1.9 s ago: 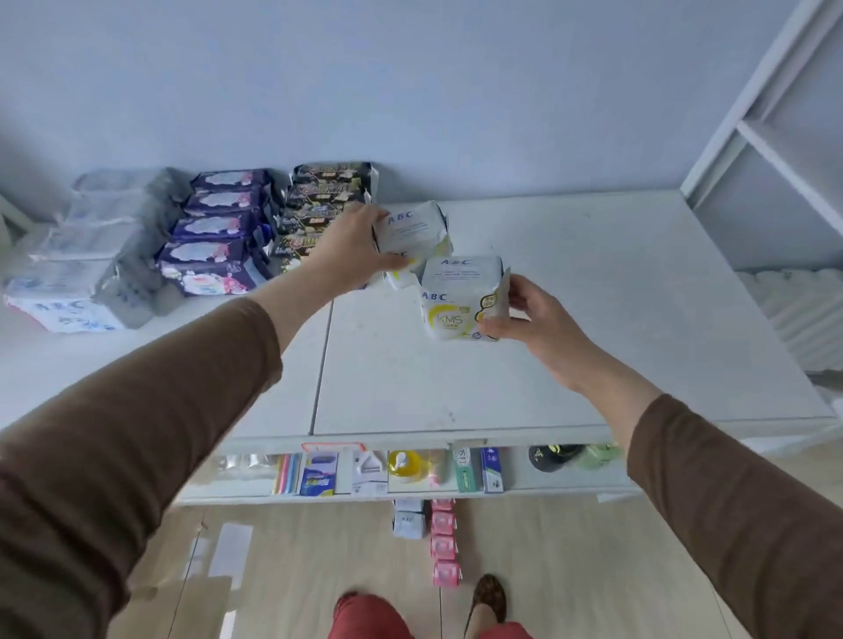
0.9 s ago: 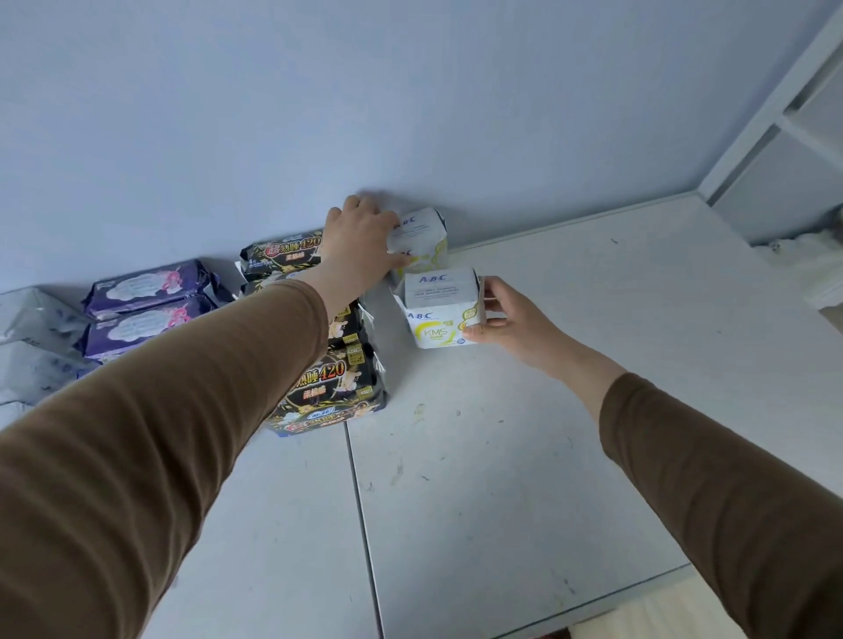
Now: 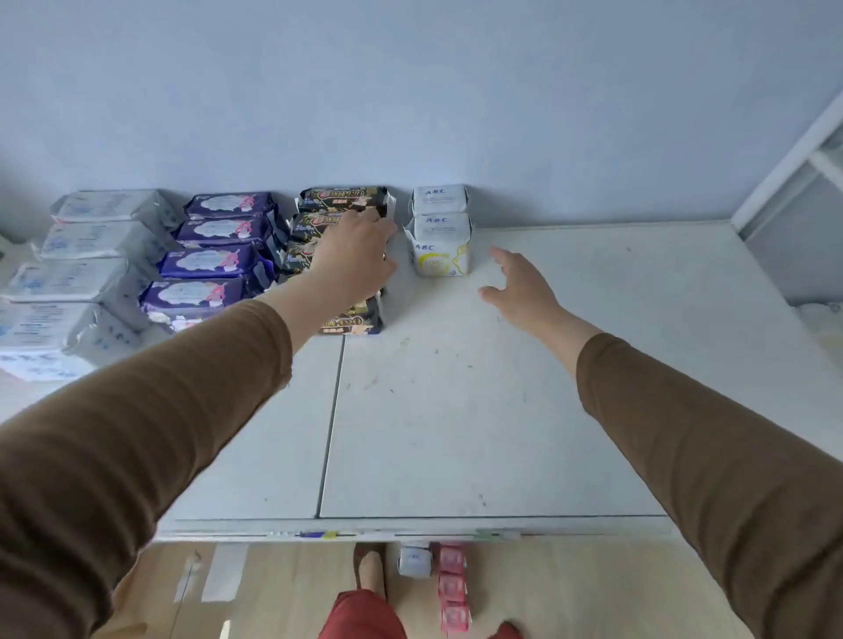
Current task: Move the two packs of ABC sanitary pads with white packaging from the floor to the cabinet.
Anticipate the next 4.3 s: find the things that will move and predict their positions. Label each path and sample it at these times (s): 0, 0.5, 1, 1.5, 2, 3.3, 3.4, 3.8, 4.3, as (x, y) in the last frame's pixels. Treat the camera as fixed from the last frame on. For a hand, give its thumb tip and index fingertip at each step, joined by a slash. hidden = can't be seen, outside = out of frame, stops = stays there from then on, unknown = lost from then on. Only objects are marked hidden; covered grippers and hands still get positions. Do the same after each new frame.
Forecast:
white ABC sanitary pad pack: (415, 544) (415, 544) (415, 544) (415, 544) (415, 544) outside outside (351, 607) (450, 334)
white ABC sanitary pad pack: (415, 561) (415, 561) (415, 561) (415, 561) (415, 561) outside outside outside (530, 443)
left hand: (388, 256)/(388, 231) (421, 469)/(413, 420) outside outside/(393, 631) (402, 577)/(398, 548) outside/(369, 623) outside/(354, 628) outside/(323, 550) (446, 358)/(426, 302)
right hand: (484, 288)/(496, 248) (531, 465)/(522, 409) outside outside/(454, 633) (430, 597)/(434, 564) outside outside outside (540, 463)/(540, 403)

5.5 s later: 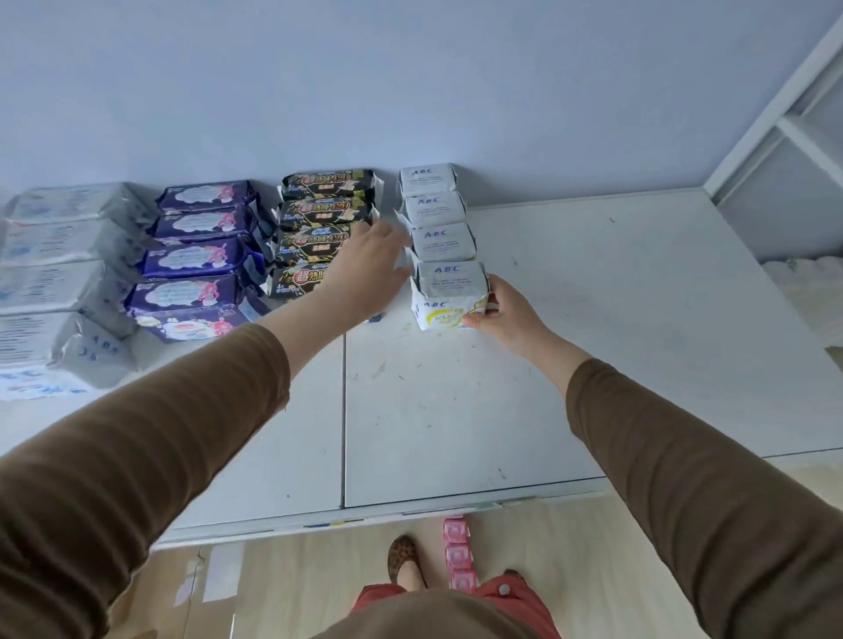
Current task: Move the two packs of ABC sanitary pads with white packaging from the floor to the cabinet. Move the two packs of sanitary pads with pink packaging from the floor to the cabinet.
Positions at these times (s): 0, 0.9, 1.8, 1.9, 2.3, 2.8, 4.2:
pink sanitary pad pack: (462, 580) (462, 580) (462, 580) (462, 580) (462, 580) (462, 593) (581, 307)
pink sanitary pad pack: (463, 583) (463, 583) (463, 583) (463, 583) (463, 583) (488, 614) (632, 358)
left hand: (409, 263)/(406, 238) (480, 590)/(468, 543) outside/(447, 611) (451, 625)/(447, 592) (450, 571)/(453, 546) (457, 602)/(450, 578) (566, 332)/(558, 282)
right hand: (468, 324)/(467, 290) (587, 581)/(576, 531) outside/(504, 611) (496, 638)/(495, 599) (475, 604)/(473, 573) (491, 634)/(495, 609) (639, 390)/(643, 362)

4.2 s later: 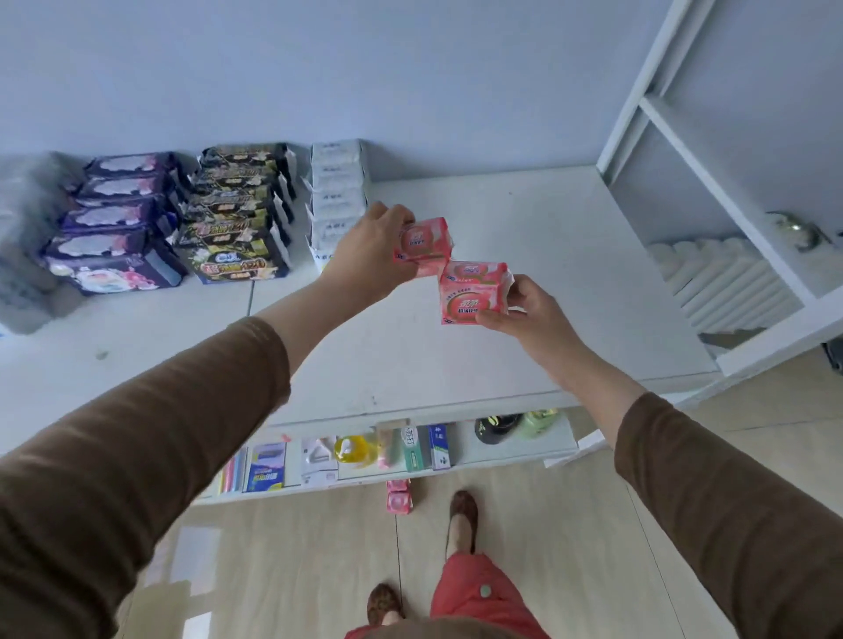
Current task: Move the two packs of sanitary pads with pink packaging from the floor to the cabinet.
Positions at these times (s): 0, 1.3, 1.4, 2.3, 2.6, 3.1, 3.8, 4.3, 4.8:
pink sanitary pad pack: (424, 245) (406, 163) stops
pink sanitary pad pack: (473, 291) (413, 203) (412, 198) (408, 186) stops
pink sanitary pad pack: (398, 485) (398, 485) (398, 485) (398, 485) (398, 485) (398, 485) (398, 485) (399, 484) (394, 517)
pink sanitary pad pack: (399, 502) (399, 502) (399, 502) (399, 502) (399, 502) (399, 502) (399, 502) (399, 504) (408, 551)
left hand: (414, 268)/(409, 226) (384, 163)/(392, 144) (382, 160)/(389, 146) (354, 276)/(355, 249) (336, 410)/(340, 377) (358, 572)/(361, 545) (374, 536)/(373, 512) (397, 491)/(395, 468) (395, 528)/(388, 503)
right hand: (477, 318)/(489, 297) (422, 214)/(429, 192) (419, 210)/(427, 189) (424, 281)/(427, 254) (407, 412)/(412, 375) (433, 571)/(433, 537) (412, 548)/(420, 517) (400, 518)/(408, 496) (411, 564)/(418, 548)

